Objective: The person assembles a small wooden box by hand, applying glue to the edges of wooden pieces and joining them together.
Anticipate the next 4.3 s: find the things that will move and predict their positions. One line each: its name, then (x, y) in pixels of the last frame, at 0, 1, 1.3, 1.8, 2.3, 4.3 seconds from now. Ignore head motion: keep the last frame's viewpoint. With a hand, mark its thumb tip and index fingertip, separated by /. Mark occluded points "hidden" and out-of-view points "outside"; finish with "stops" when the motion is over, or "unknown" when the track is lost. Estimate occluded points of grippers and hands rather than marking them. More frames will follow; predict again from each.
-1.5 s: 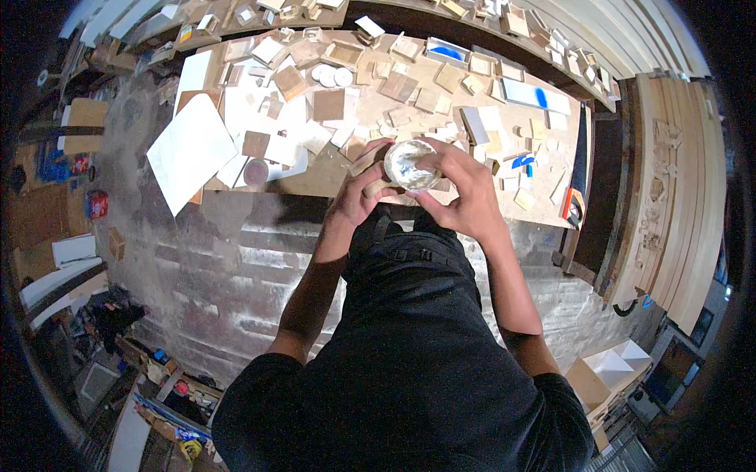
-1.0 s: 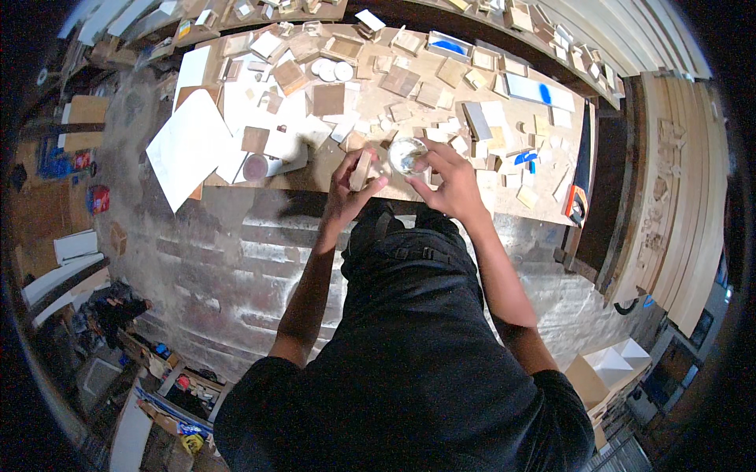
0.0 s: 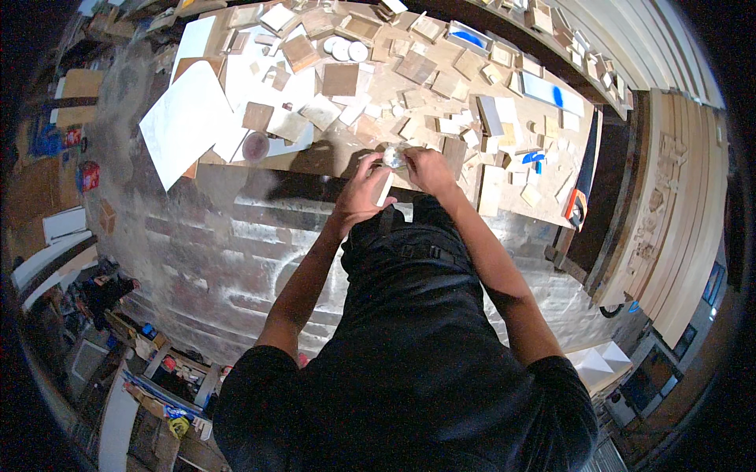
left hand: (394, 201)/(391, 169) (398, 198)/(391, 167) (398, 198)/(391, 168) (395, 196)/(390, 170) (396, 195)/(393, 168) (317, 159)/(393, 146)
right hand: (405, 165)/(408, 156) (402, 162)/(403, 160) (405, 165)/(404, 160) (410, 169)/(405, 158) (412, 172)/(406, 157) (467, 157)/(460, 147)

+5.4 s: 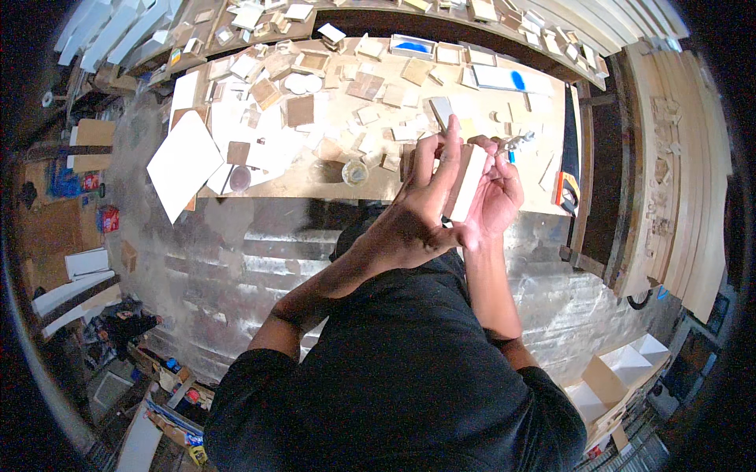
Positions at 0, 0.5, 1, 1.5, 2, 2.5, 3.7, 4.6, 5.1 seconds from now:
small flat wooden box: (464, 183) (441, 178) (279, 192) (287, 216) (319, 192) (379, 180) (404, 171) (414, 216) (431, 208)
small glue applicator: (516, 142) (512, 146) (377, 166) (366, 170) hidden hidden hidden hidden hidden
wooden sanding block: (462, 187) (462, 187) (462, 187) (462, 187) (463, 183) (479, 182) (460, 178) (489, 207) (478, 228)
left hand: (487, 235)/(452, 121) (467, 204)/(432, 106) (288, 184)/(257, 165) (298, 215)/(265, 191) (329, 192)/(302, 167) (376, 174)/(372, 163) (400, 172)/(397, 163) (411, 192)/(409, 204) (434, 182)/(428, 197)
right hand: (503, 159)/(501, 148) (496, 162)/(494, 150) (395, 163)/(392, 162) (366, 172)/(369, 163) (448, 203)/(474, 185) (495, 201)/(474, 187) (450, 222)/(482, 166) (504, 251)/(499, 187) (493, 261)/(499, 190)

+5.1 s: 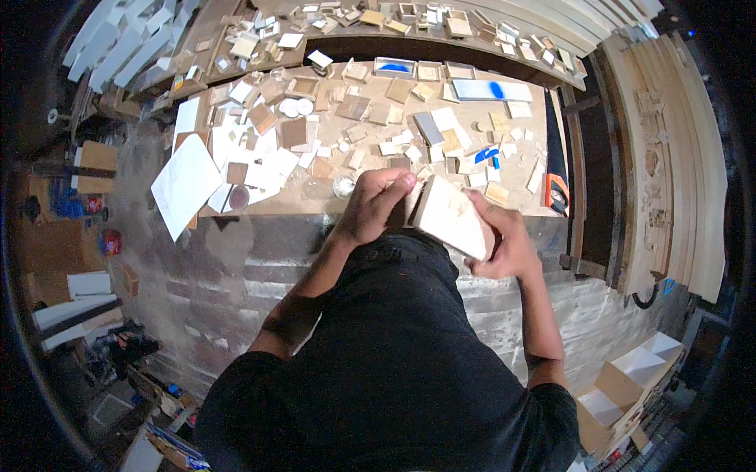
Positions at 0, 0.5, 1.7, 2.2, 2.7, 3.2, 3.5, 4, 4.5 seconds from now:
small flat wooden box: (409, 203) (399, 190) (408, 197) (467, 193) (506, 193) (516, 179) (495, 171) (493, 160) (488, 154)
wooden sanding block: (455, 217) (441, 204) (465, 191) (500, 182) (531, 183) (551, 180) (549, 171) (534, 169) (534, 171)
left hand: (408, 177)/(407, 195) (384, 172)/(391, 174) (402, 202)/(397, 187) (466, 182)/(459, 171) (502, 177)/(495, 167) (514, 170)/(505, 159) (489, 167)/(484, 162) (509, 181)/(483, 142) (511, 184)/(480, 126)
right hand: (475, 251)/(473, 182) (442, 247)/(464, 183) (455, 220)/(475, 193) (488, 211)/(518, 168) (524, 214)/(541, 168) (531, 211)/(547, 168) (535, 202)/(544, 160) (518, 209)/(525, 155) (516, 212)/(527, 155)

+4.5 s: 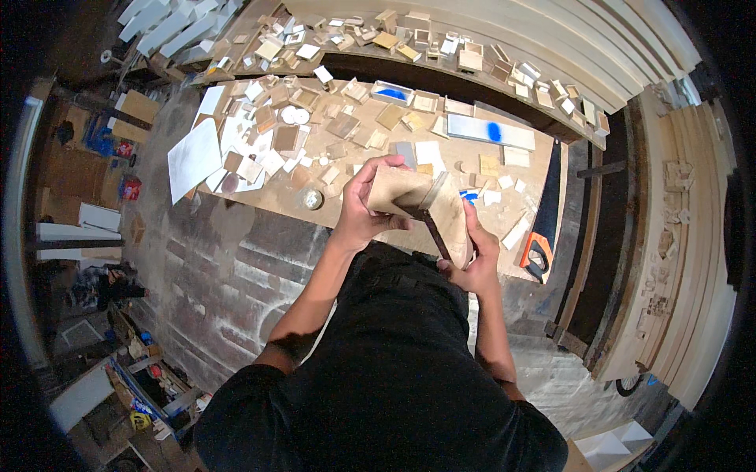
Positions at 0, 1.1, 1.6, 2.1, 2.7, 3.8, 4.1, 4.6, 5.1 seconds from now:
small flat wooden box: (399, 191) (414, 196) (419, 193) (421, 174) (432, 162) (425, 160) (418, 151) (430, 172) (394, 150)
wooden sanding block: (448, 219) (465, 227) (458, 221) (482, 215) (472, 185) (469, 163) (483, 196) (468, 187) (478, 197)
left hand: (416, 228)/(402, 161) (410, 219)/(406, 164) (428, 215)/(416, 174) (432, 191)/(422, 167) (434, 179)/(430, 182) (433, 175)/(432, 161) (415, 164)/(415, 148) (432, 195)/(429, 181) (396, 169)/(393, 152)
right hand: (439, 262)/(463, 202) (465, 263)/(484, 205) (429, 260)/(477, 204) (458, 250)/(498, 202) (445, 214)/(497, 173) (450, 204)/(501, 163) (454, 226)/(496, 190) (442, 217)/(491, 170) (467, 226)/(485, 188)

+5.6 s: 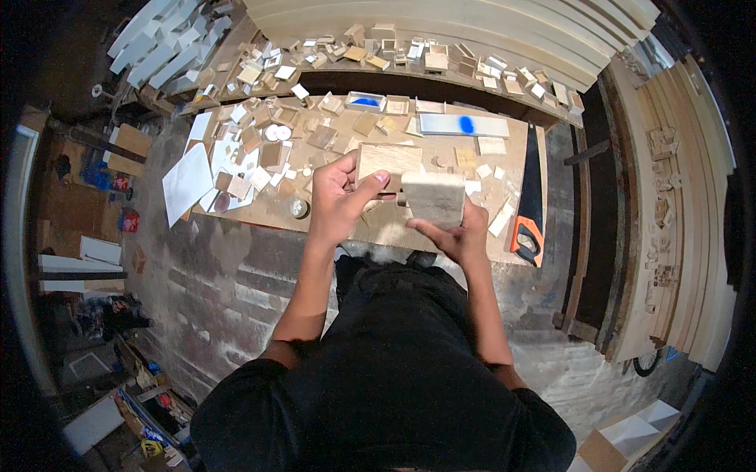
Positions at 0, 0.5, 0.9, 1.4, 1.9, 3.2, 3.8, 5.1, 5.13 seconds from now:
small flat wooden box: (387, 168) (393, 171) (393, 160) (392, 159) (398, 179) (379, 158) (315, 144) (285, 161) (282, 163)
wooden sanding block: (433, 201) (455, 194) (447, 201) (492, 179) (440, 195) (432, 167) (363, 147) (333, 159) (330, 160)
left hand: (382, 172)/(384, 156) (393, 167)/(401, 142) (394, 161)/(399, 134) (389, 155)/(391, 130) (406, 184)/(390, 160) (393, 194)/(381, 129) (306, 177)/(333, 131) (286, 164)/(299, 154) (284, 163)/(296, 156)
right hand: (412, 222)/(442, 190) (452, 219)/(468, 201) (448, 221)/(465, 207) (469, 201)/(481, 181) (432, 205)/(440, 182) (435, 171)/(434, 162) (340, 185)/(387, 133) (308, 197)/(359, 149) (305, 198)/(356, 149)

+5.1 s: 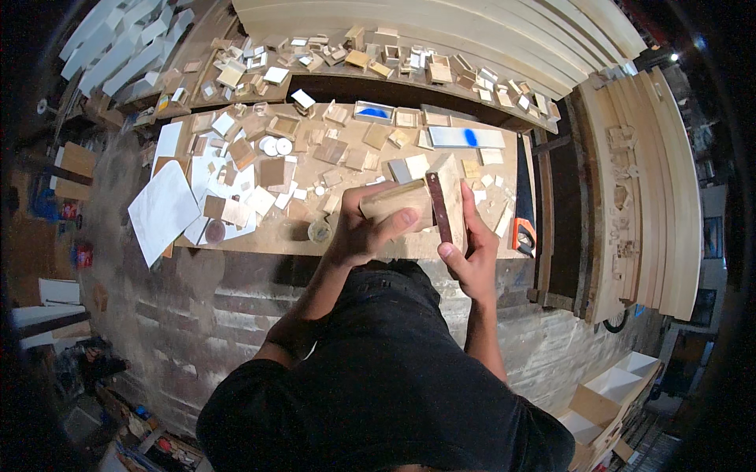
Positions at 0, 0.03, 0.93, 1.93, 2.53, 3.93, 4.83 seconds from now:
small flat wooden box: (396, 205) (395, 208) (363, 187) (396, 202) (387, 208) (408, 232) (367, 230)
wooden sanding block: (446, 203) (444, 204) (445, 231) (465, 224) (430, 226) (437, 210) (427, 243)
left hand: (409, 212)/(406, 196) (409, 211)/(404, 197) (361, 184)/(352, 166) (403, 211)/(391, 187) (408, 211)/(402, 190) (412, 267)/(415, 197) (376, 258)/(359, 198)
right hand: (438, 246)/(460, 190) (437, 248)/(458, 190) (441, 267)/(453, 221) (451, 268)/(481, 206) (429, 272)/(449, 208) (434, 246)/(456, 193) (428, 260)/(441, 237)

